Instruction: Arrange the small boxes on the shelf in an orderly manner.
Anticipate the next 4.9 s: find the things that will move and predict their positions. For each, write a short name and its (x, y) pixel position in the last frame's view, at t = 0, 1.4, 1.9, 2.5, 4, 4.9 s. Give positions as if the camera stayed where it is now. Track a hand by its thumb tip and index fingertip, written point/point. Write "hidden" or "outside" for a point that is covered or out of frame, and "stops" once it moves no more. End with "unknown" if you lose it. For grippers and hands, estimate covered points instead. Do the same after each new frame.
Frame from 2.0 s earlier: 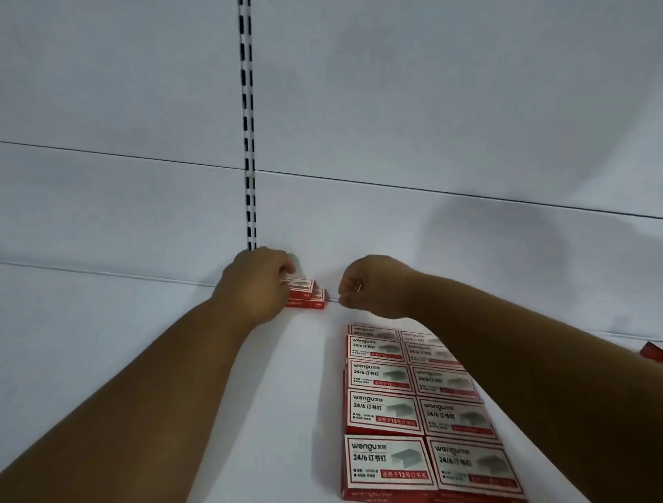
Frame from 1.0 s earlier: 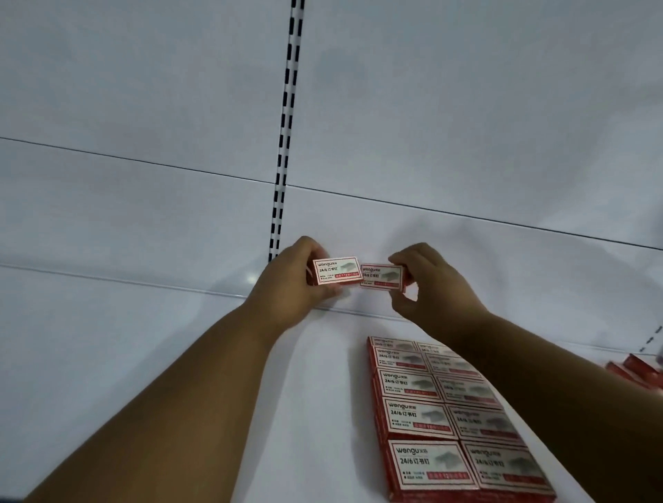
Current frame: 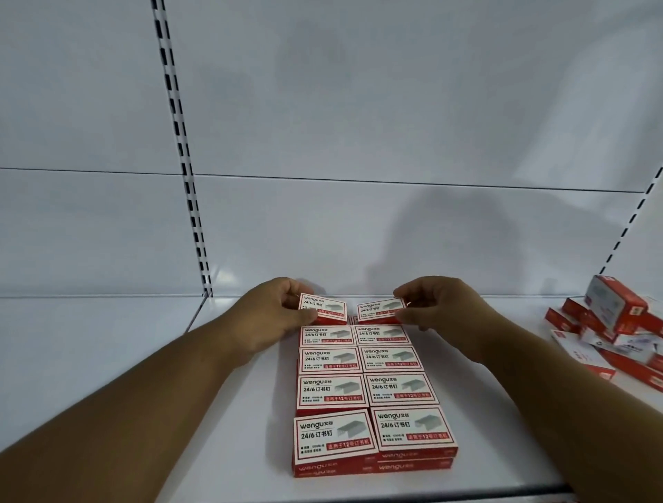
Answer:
red and white staple box: (323, 307) (340, 316) (330, 316) stops
left hand: (316, 315)/(315, 301) (343, 294)/(351, 316) (326, 287)/(337, 301) (323, 293)/(337, 311) (319, 361)/(325, 338) (303, 305)/(322, 314)
right hand: (396, 319)/(394, 301) (401, 281)/(376, 300) (405, 279)/(378, 298) (397, 285)/(378, 310) (413, 347)/(387, 355) (421, 289)/(400, 304)

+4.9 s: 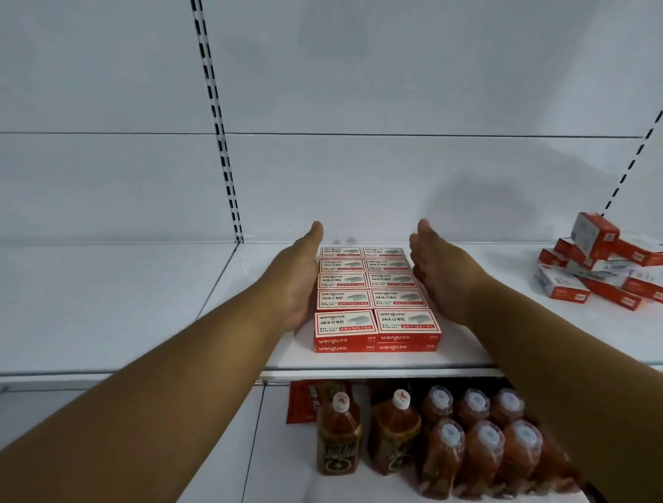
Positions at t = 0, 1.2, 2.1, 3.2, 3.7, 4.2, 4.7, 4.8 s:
red and white staple box: (384, 252) (384, 252) (384, 252) (384, 252) (384, 252) (384, 252) (371, 251) (369, 251)
left hand: (319, 231)/(335, 241) (336, 295)/(340, 276) (345, 337)/(341, 310) (338, 289)/(320, 276) (333, 233)/(353, 253) (329, 210)/(340, 225) (346, 237)/(353, 248) (344, 243)/(350, 246)
right hand: (418, 220)/(403, 241) (410, 266)/(393, 280) (407, 341)/(406, 322) (413, 312)/(430, 288) (415, 237)/(391, 261) (401, 217)/(381, 253) (375, 238)/(378, 255) (376, 246)/(376, 252)

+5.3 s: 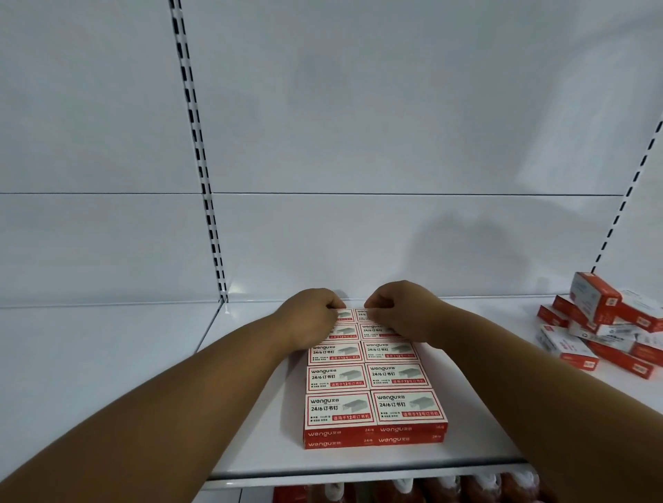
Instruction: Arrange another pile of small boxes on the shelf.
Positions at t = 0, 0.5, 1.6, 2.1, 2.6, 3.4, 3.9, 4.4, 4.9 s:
white and orange paper clip box: (596, 298) (596, 298) (612, 298) (587, 298) (603, 368) (606, 356) (586, 358) (597, 384) (626, 392)
white and orange paper clip box: (640, 310) (640, 310) (654, 300) outside (658, 342) outside outside outside outside
left hand: (335, 308)/(345, 310) (389, 301)/(404, 286) (639, 320)/(605, 268) (588, 303)/(583, 277) (593, 370)/(611, 355) (586, 382)/(603, 334) (572, 378)/(575, 333) (581, 411)/(608, 360) (597, 422)/(639, 370)
right hand: (369, 310)/(366, 313) (429, 287)/(426, 273) (626, 310)/(627, 295) (661, 317)/(650, 288) (650, 370)/(654, 331) outside outside/(653, 313) outside outside

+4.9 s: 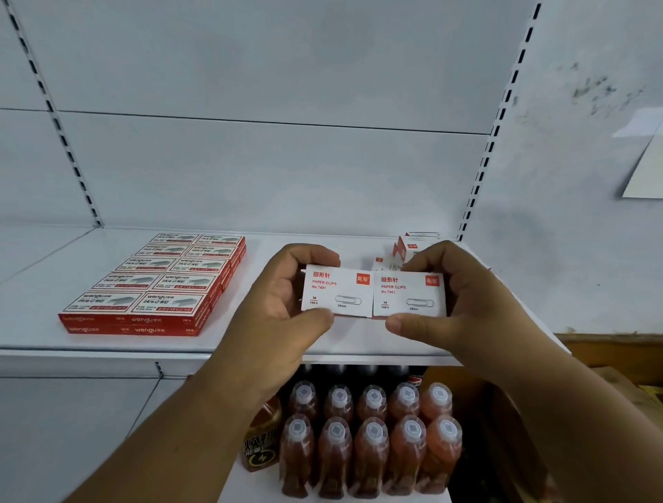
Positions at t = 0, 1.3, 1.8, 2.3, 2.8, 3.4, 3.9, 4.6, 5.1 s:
white and orange paper clip box: (338, 291) (342, 322) stops
white and orange paper clip box: (409, 295) (399, 321) stops
white and orange paper clip box: (385, 263) (385, 263) (385, 263) (379, 282) (346, 214) (338, 227) (335, 246) (337, 252) (335, 280)
white and orange paper clip box: (416, 247) (416, 247) (421, 247) (419, 247) (411, 228) (390, 247) (391, 251) (400, 247) (385, 276)
left hand: (323, 321)/(340, 270) (352, 328)/(358, 294) (391, 264)/(394, 257) (401, 276)/(384, 248) (336, 241)/(340, 195) (329, 223)/(320, 190) (341, 238)/(339, 241) (348, 243)/(358, 223) (344, 274)/(346, 266)
right hand: (391, 332)/(408, 279) (379, 326)/(379, 293) (412, 257)/(412, 249) (401, 253)/(419, 226) (399, 249)/(414, 199) (373, 256)/(382, 233) (377, 267)/(384, 237) (395, 228)/(409, 223) (389, 261)/(394, 259)

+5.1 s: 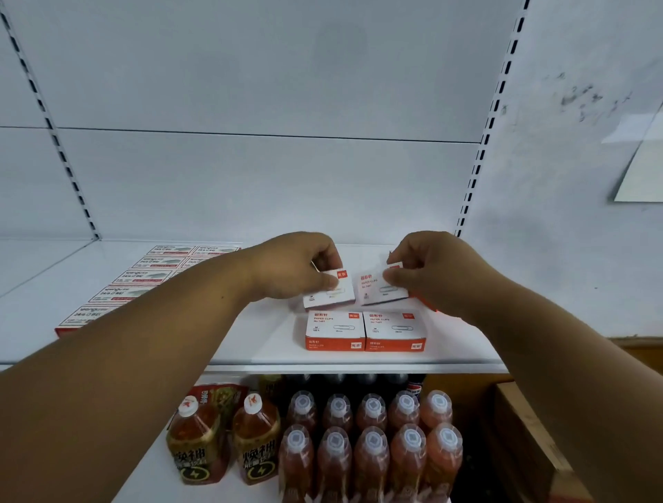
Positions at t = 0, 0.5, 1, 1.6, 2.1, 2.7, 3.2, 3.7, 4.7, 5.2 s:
white and orange paper clip box: (395, 331) (395, 331) (374, 325) stops
white and orange paper clip box: (329, 289) (336, 295) (329, 299) (339, 299) (330, 298) stops
white and orange paper clip box: (380, 284) (383, 297) (371, 299) stops
white and orange paper clip box: (403, 257) (403, 257) (403, 257) (403, 257) (403, 257) (434, 262) (454, 245) (416, 201) (307, 229) (324, 270)
white and orange paper clip box: (455, 271) (455, 271) (455, 271) (455, 271) (459, 275) (463, 277) (484, 244) (491, 211) (381, 241) (376, 272)
left hand: (338, 283)/(341, 275) (359, 309)/(356, 280) (341, 339)/(351, 282) (360, 339)/(355, 280) (369, 309)/(363, 256) (420, 272)/(430, 243) (437, 269)/(427, 236) (384, 201)/(391, 198) (302, 233)/(313, 207) (313, 259)/(320, 257)
right hand: (382, 269)/(387, 268) (371, 323)/(373, 303) (366, 347)/(364, 302) (368, 340)/(380, 315) (377, 301)/(381, 278) (441, 297)/(446, 268) (475, 228)/(468, 238) (484, 194)/(446, 212) (390, 227)/(380, 224) (386, 254)/(378, 258)

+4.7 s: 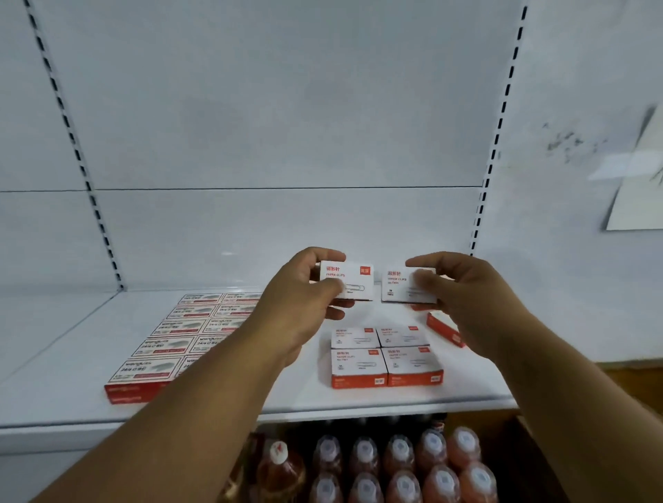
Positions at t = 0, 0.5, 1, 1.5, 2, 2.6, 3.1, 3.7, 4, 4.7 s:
white and orange paper clip box: (347, 280) (352, 314) (358, 319) stops
white and orange paper clip box: (409, 285) (401, 312) (393, 320) stops
white and orange paper clip box: (437, 289) (437, 289) (437, 289) (437, 289) (437, 289) (435, 292) (435, 259) (325, 198) (310, 216) (344, 289)
white and orange paper clip box: (483, 317) (483, 317) (483, 317) (483, 317) (483, 317) (478, 316) (484, 285) (414, 214) (372, 224) (387, 288)
left hand: (336, 281)/(345, 257) (341, 303)/(345, 300) (373, 343)/(368, 308) (373, 358)/(371, 310) (385, 343)/(381, 303) (443, 295)/(434, 271) (447, 270)/(439, 245) (349, 199)/(347, 193) (305, 213)/(315, 206) (340, 282)/(337, 274)
right hand: (416, 272)/(406, 269) (409, 295)/(401, 298) (390, 344)/(383, 317) (395, 344)/(384, 303) (404, 321)/(390, 300) (462, 308)/(466, 293) (480, 271)/(477, 260) (418, 207)/(421, 203) (381, 225)/(381, 212) (394, 283)/(391, 275)

